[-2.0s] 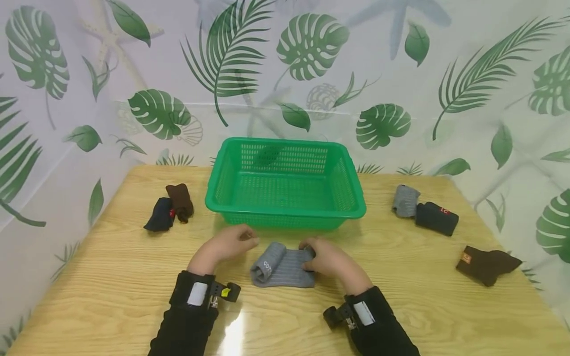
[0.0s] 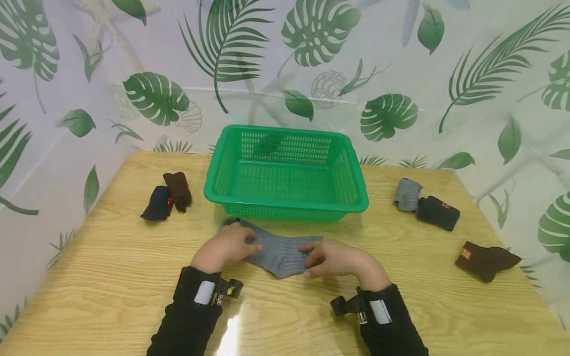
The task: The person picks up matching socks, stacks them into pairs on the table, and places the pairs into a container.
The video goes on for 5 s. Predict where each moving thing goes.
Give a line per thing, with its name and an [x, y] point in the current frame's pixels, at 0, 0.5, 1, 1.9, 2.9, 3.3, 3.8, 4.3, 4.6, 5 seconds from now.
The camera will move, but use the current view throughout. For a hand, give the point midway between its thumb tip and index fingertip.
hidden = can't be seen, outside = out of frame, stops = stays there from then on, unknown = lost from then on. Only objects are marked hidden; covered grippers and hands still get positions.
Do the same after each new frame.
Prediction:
gray sock with blue logo: [279, 254] [279, 260] [291, 262] stops
gray sock with blue logo: [408, 195] [408, 195] [408, 191] [380, 210] [296, 229] [286, 231] [280, 264] [277, 265] [277, 265] [279, 244]
left hand: [269, 238] [267, 237] [270, 239] [269, 236] [305, 236] [279, 230] [254, 233] [244, 250] [240, 244] [239, 225]
right hand: [311, 264] [316, 266] [386, 206] [396, 204] [307, 222] [318, 223] [323, 246] [322, 285] [325, 278] [339, 237]

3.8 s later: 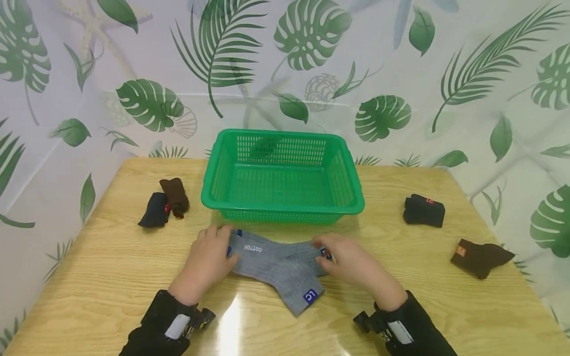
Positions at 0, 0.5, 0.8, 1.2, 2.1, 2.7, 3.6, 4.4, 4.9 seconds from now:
gray sock with blue logo: [278, 267] [275, 268] [275, 269] [276, 248] [281, 260] stops
left hand: [251, 236] [242, 254] [238, 248] [236, 230] [269, 248] unknown
right hand: [320, 248] [320, 287] [323, 279] [335, 239] [311, 246] [301, 287] [315, 243] [312, 257] [294, 263]

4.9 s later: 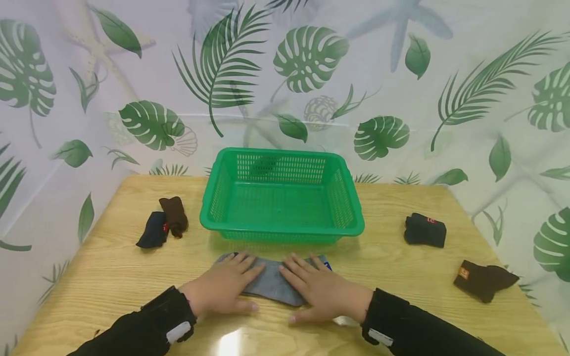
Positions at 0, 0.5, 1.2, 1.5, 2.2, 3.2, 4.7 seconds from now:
gray sock with blue logo: [273, 279] [273, 279] [273, 279] [273, 279] [273, 279] [280, 281] [287, 280]
right hand: [293, 283] [280, 296] [297, 281] [311, 273] unknown

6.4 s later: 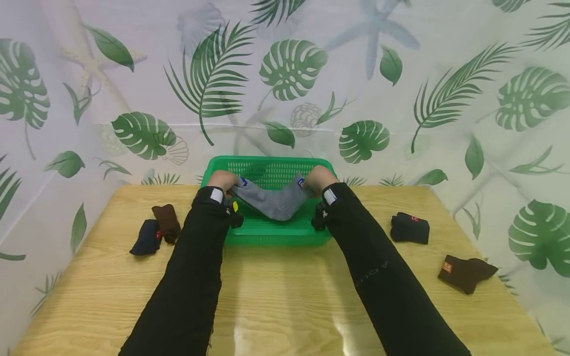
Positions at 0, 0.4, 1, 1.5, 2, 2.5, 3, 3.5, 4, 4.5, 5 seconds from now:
navy sock with red logo: [146, 238] [146, 238] [147, 238] [149, 237] [186, 248] [242, 266] [268, 290] [274, 284] [277, 273] [277, 273] [275, 279]
left hand: [250, 182] [252, 182] [240, 166] [179, 210] unknown
right hand: [312, 184] [312, 193] [313, 185] [307, 240] [312, 262] [278, 261] [288, 273] [294, 294] [317, 291] [302, 295] [299, 301]

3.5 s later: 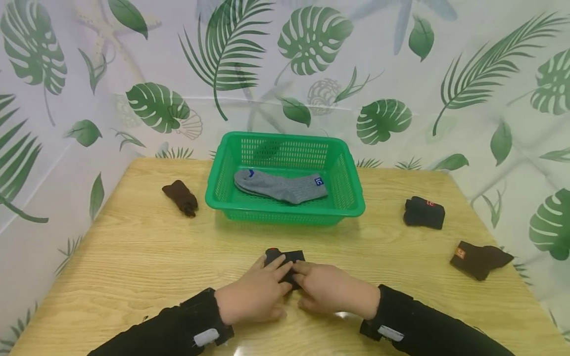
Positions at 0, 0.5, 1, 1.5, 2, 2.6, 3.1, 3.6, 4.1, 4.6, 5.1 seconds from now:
navy sock with red logo: [287, 264] [292, 253] [293, 252] [292, 256] [298, 262] stops
navy sock with red logo: [425, 213] [425, 213] [425, 213] [425, 213] [425, 213] [425, 213] [425, 213] [402, 225] [382, 235] [368, 260] [351, 264]
left hand: [298, 285] [276, 256] [285, 259] [290, 277] unknown
right hand: [304, 274] [327, 272] [312, 275] [309, 280] [311, 291] [317, 263] [329, 259] unknown

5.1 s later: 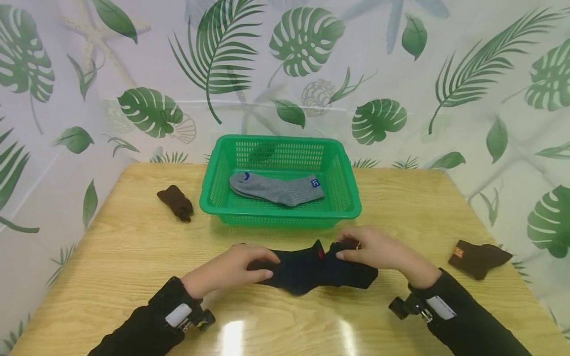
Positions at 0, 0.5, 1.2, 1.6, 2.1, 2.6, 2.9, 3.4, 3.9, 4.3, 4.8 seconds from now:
navy sock with red logo: [347, 267] [303, 253] [292, 246] [286, 250] [292, 249] [291, 248] [291, 244] [296, 241] [291, 255] [287, 260] [284, 264]
left hand: [285, 259] [304, 238] [268, 233] [257, 231] [259, 239] [253, 241] [253, 240] [251, 235] [249, 234] [250, 235] [253, 243]
right hand: [340, 246] [309, 231] [333, 220] [340, 215] [349, 222] [357, 228] [357, 223] [349, 229] [340, 227] [331, 239] [328, 250]

